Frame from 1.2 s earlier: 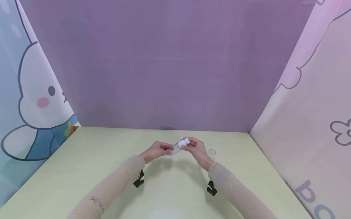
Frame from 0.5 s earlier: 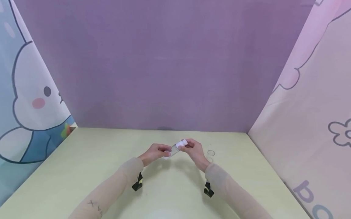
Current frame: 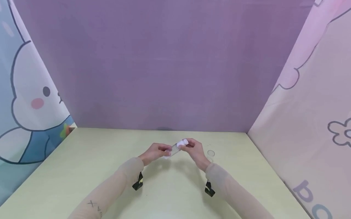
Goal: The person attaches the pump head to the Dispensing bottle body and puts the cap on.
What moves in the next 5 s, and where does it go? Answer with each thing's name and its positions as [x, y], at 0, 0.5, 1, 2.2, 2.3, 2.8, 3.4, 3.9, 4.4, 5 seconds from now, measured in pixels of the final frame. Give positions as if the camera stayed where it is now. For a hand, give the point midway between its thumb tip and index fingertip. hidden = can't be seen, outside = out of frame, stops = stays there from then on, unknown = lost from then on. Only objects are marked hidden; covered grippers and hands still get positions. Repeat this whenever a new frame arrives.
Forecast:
white pump head: [183, 144] [181, 143] [180, 144] [180, 144] [180, 143] [179, 143] [179, 144] [177, 144] stops
right hand: [179, 144] [176, 142] [178, 143] [177, 143] [177, 143] [176, 143] [176, 144] [174, 143] [191, 141] [214, 147]

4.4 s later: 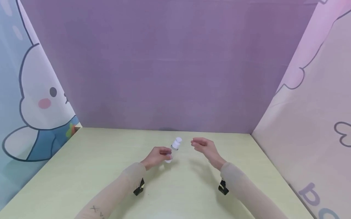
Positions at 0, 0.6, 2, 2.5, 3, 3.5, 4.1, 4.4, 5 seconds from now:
clear dispensing bottle body: [172, 154] [171, 155] [171, 156] [175, 156] [179, 157] [180, 158] [181, 158] [181, 157] [183, 154]
white pump head: [177, 143] [177, 143] [177, 145] [180, 145] [184, 147] [186, 147] [186, 146] [185, 145] [186, 141]
clear plastic cap: [212, 156] [212, 156] [214, 151] [210, 138] [203, 136] [195, 136] [190, 136] [189, 136] [186, 141]
left hand: [171, 154] [170, 155] [170, 155] [174, 156] [178, 158] [179, 157] [180, 157] [181, 156] [183, 153]
right hand: [192, 142] [216, 147] [211, 149] [210, 133] [203, 133] [195, 131] [190, 134] [189, 134] [185, 139]

